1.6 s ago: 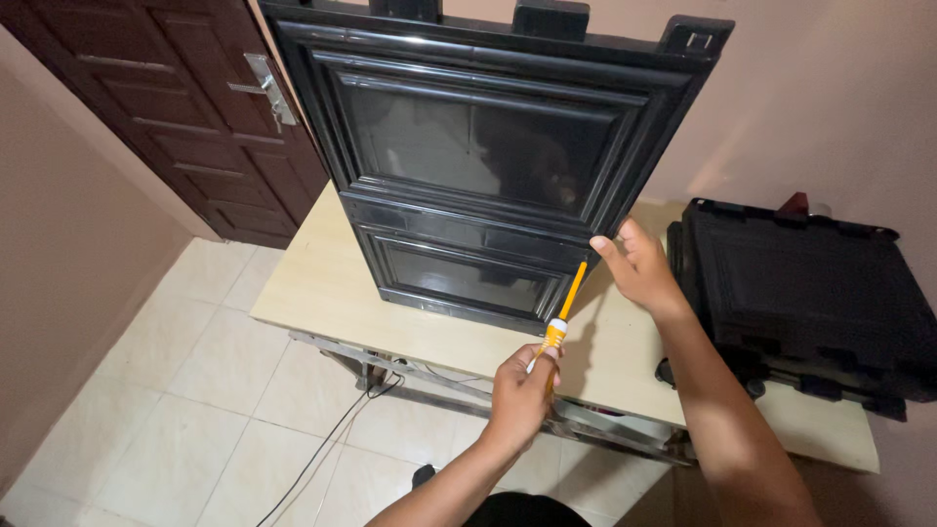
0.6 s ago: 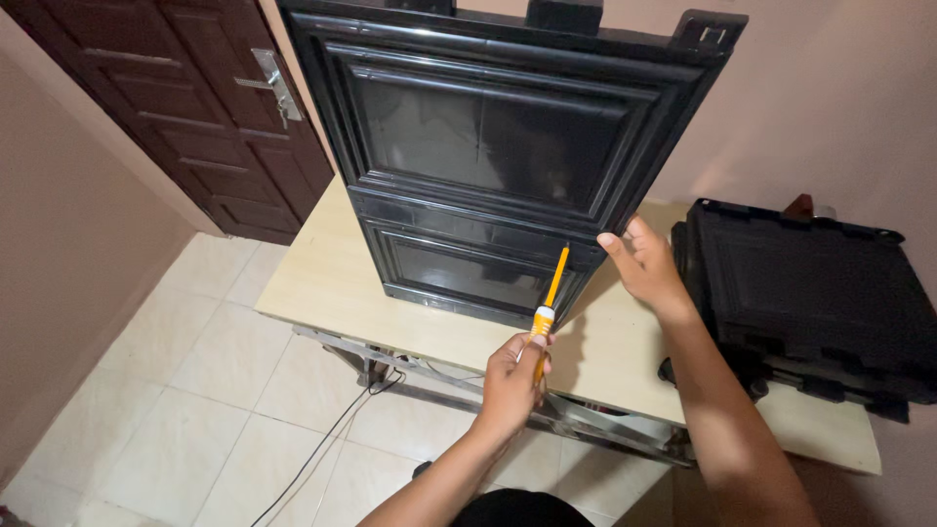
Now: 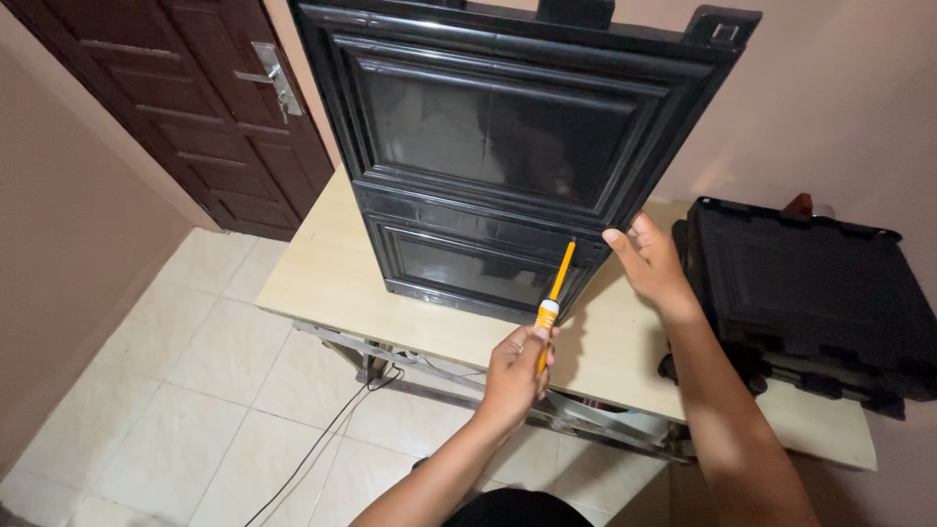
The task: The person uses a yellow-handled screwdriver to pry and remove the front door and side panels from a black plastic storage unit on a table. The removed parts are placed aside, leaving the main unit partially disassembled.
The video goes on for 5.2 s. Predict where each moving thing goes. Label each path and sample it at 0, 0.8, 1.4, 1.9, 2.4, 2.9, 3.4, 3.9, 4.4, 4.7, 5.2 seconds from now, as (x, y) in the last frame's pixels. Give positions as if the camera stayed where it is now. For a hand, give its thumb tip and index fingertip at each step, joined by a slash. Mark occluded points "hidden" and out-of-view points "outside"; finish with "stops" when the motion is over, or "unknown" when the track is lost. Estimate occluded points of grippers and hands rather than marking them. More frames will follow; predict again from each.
yellow-handled screwdriver: (549, 309) (498, 317) (475, 312) (440, 288) (442, 285) (434, 287) (397, 278) (389, 280) (362, 272) stops
left hand: (542, 333)/(557, 337) (499, 342)/(508, 337) (451, 358)/(454, 319) (352, 197)/(335, 157) (359, 188)/(358, 165) (358, 190)/(361, 169) (359, 190)/(362, 168) (361, 190)/(363, 172) stops
right hand: (608, 233)/(603, 209) (609, 252)/(640, 210) (475, 330)/(470, 316) (440, 305)/(442, 293) (442, 301)/(442, 295) (431, 302)/(432, 294) (394, 294)/(397, 286) (381, 296)/(390, 285) (356, 281)/(357, 276) (354, 283)/(373, 272) (352, 284)/(364, 269)

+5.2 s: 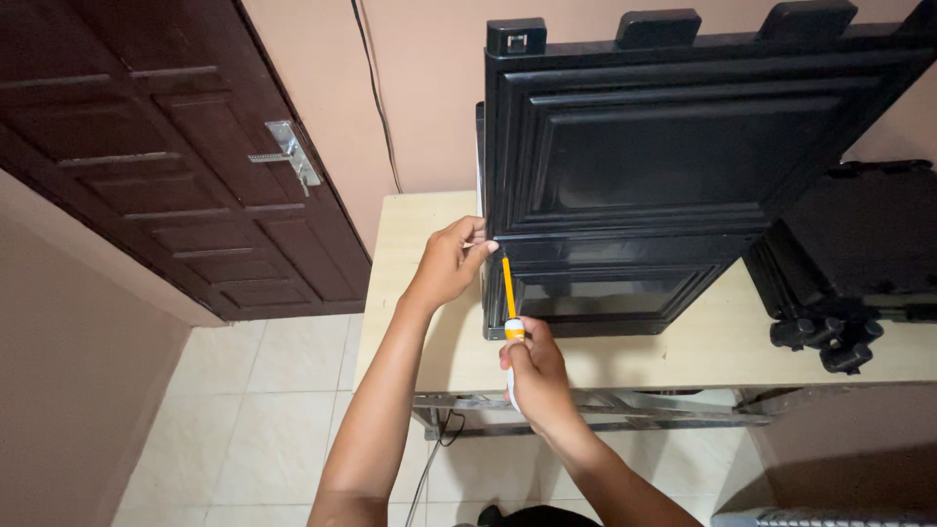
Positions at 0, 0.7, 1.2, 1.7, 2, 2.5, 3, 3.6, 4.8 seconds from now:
yellow-handled screwdriver: (514, 326) (519, 327) (534, 322) (530, 323) (534, 327) (528, 325) (518, 323) (522, 324) (535, 338)
right hand: (514, 344)/(510, 324) (524, 341)/(514, 328) (540, 332)/(530, 325) (539, 338)/(520, 326) (536, 343)/(531, 327) (530, 339)/(526, 324) (526, 332)/(510, 323) (533, 331)/(511, 321) (537, 350)/(531, 326)

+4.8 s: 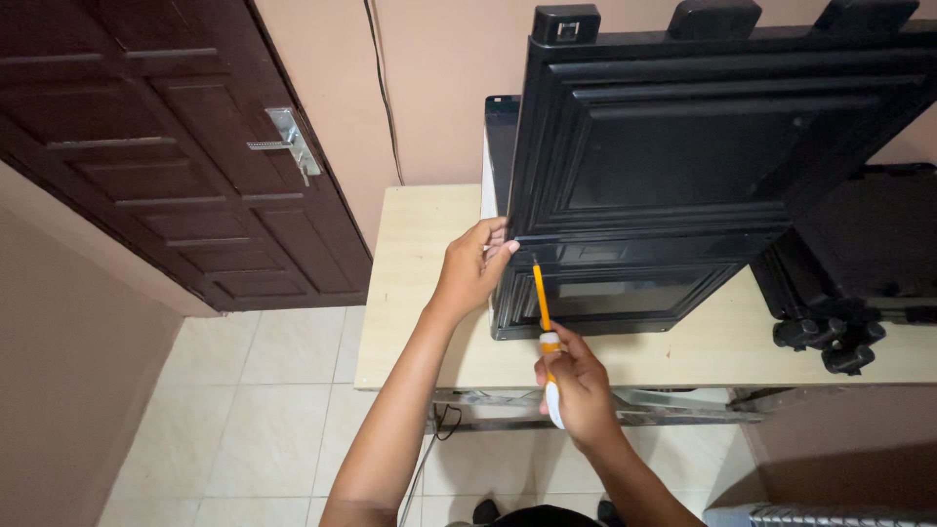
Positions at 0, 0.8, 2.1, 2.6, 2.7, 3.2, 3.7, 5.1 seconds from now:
yellow-handled screwdriver: (549, 340) (541, 329) (574, 323) (613, 338) (658, 342) (808, 253) (809, 235) (814, 233)
black plastic side panel: (691, 155) (691, 155) (691, 155) (691, 155) (691, 155) (701, 160) (717, 163) (726, 167)
left hand: (513, 245)/(505, 222) (509, 248)/(506, 227) (510, 246)/(506, 228) (511, 250)/(504, 228) (510, 250)/(502, 231) (518, 255)/(499, 231) (508, 257)/(492, 237) (505, 254)/(488, 234)
right hand: (552, 351)/(544, 327) (549, 339)/(531, 318) (581, 337)/(562, 310) (603, 348)/(593, 331) (640, 342)/(635, 337) (777, 245)/(795, 222) (775, 237)/(782, 227) (778, 236)/(784, 221)

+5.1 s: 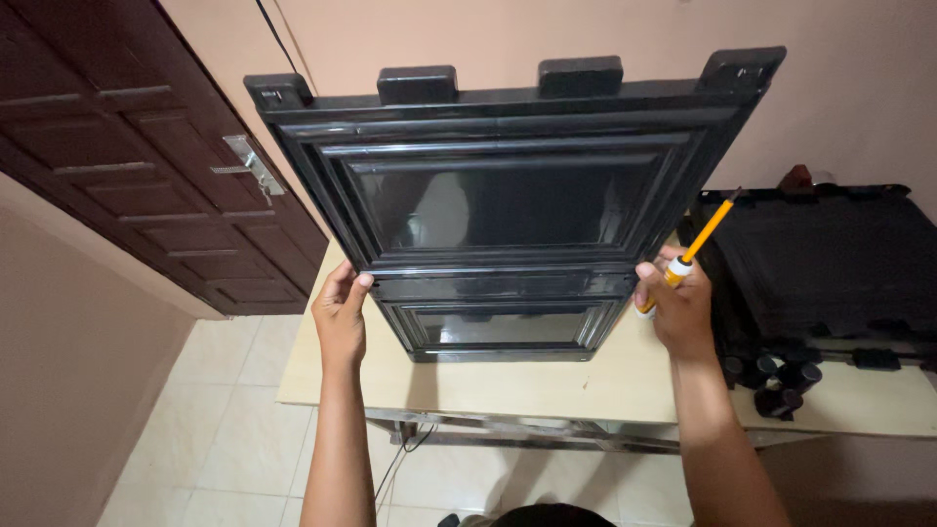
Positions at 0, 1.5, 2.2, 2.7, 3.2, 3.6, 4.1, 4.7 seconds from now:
black plastic side panel: (505, 202) (510, 195) (503, 192) (502, 192) (507, 196) (509, 192) (502, 191) (510, 181)

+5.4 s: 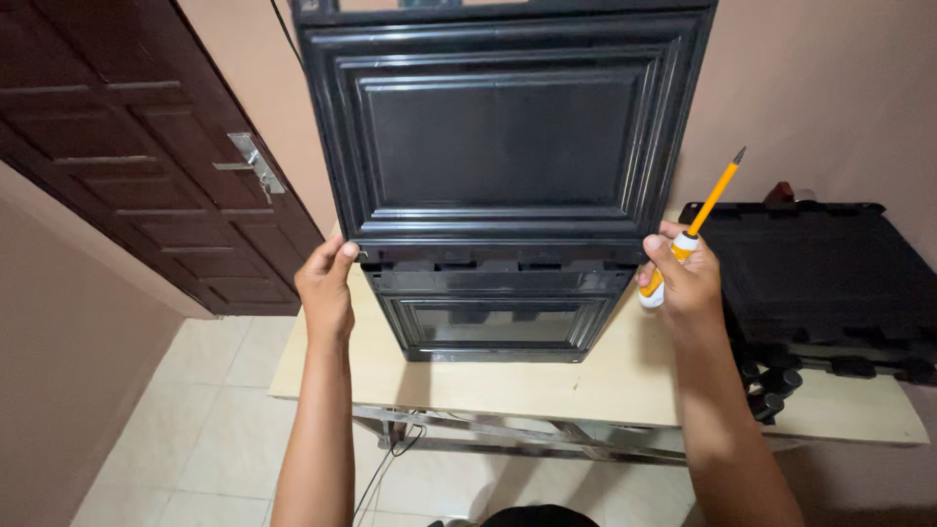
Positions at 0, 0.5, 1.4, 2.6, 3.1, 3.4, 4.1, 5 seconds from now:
yellow-handled screwdriver: (687, 242) (700, 271) (728, 430) outside (794, 524) (809, 517) (727, 481) (575, 364)
black plastic side panel: (498, 141) (516, 170) (565, 273) (797, 316) (808, 280) (813, 277) stops
left hand: (352, 248)/(346, 232) (355, 257)/(353, 245) (373, 304)/(378, 287) (711, 345)/(703, 327) (742, 307)/(734, 300) (750, 316)/(723, 324) (652, 376)/(656, 367) (361, 307)/(348, 283)
right hand: (652, 239)/(659, 226) (671, 274)/(673, 257) (698, 437)/(688, 415) outside/(760, 523) (795, 497)/(754, 500) (801, 484)/(764, 492) (714, 452)/(690, 467) (554, 345)/(565, 327)

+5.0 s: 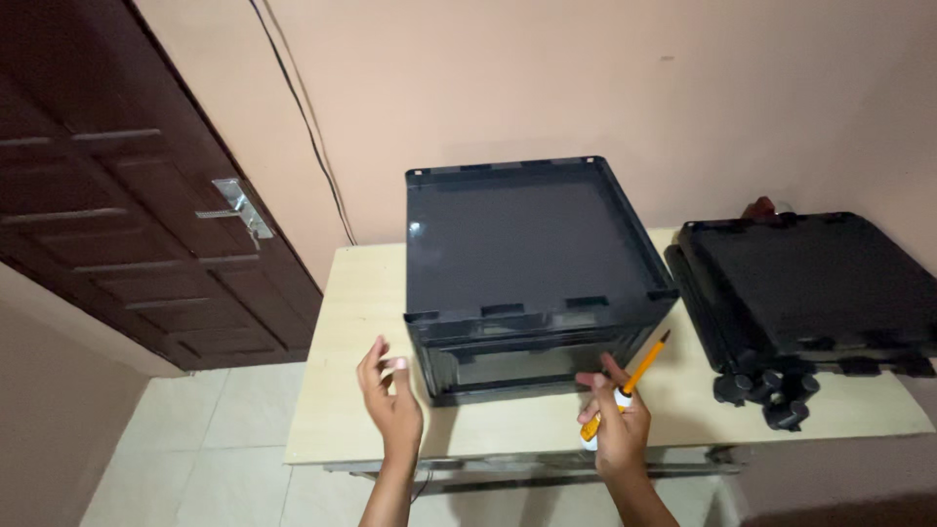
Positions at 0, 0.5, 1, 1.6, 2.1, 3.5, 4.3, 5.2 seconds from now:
yellow-handled screwdriver: (622, 395) (578, 365) (628, 325) (645, 280) (626, 238) (649, 320) (645, 314) (638, 301)
black storage unit with white door: (527, 278) (525, 283) (505, 290) (514, 291) (501, 282) (498, 284) (512, 289) (510, 276)
left hand: (400, 362)/(382, 338) (427, 340)/(417, 316) (509, 419)/(492, 368) (396, 282)/(363, 261) (384, 297)/(373, 288) (399, 337)/(382, 329) (410, 333)/(392, 324) (605, 369)/(586, 361)
right hand: (601, 379)/(603, 358) (550, 345)/(550, 343) (602, 307)/(608, 315) (618, 282)/(623, 287) (611, 250)/(615, 250) (619, 322)/(619, 311) (618, 318)/(620, 300) (619, 302)/(624, 295)

